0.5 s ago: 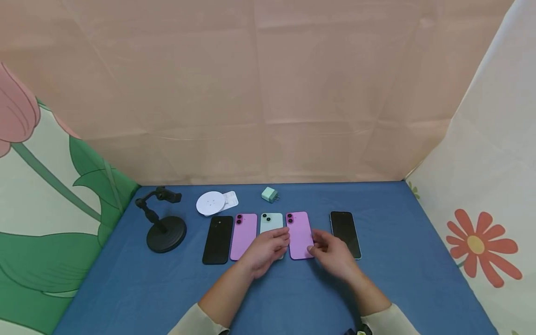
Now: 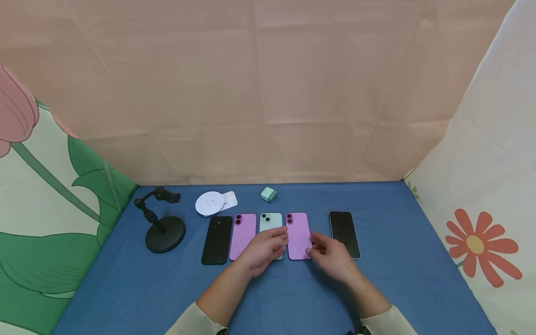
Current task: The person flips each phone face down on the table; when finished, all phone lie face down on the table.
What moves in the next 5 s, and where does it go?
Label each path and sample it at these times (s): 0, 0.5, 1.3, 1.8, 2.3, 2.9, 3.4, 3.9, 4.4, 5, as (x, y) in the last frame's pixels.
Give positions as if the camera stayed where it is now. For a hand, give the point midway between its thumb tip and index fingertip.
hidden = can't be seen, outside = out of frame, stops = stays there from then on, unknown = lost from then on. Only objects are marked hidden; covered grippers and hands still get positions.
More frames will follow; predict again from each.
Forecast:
pale gray-blue phone: (344, 234) (344, 234) (344, 234) (344, 234) (344, 236) (344, 235) (345, 236) (343, 236) (337, 234) (333, 234)
left hand: (283, 234) (289, 234) (308, 232) (319, 234) (327, 237) (326, 236) (325, 236) (323, 235) (319, 231) (320, 230)
right hand: (305, 243) (313, 239) (338, 235) (346, 235) (349, 236) (350, 236) (349, 236) (347, 236) (339, 234) (330, 233)

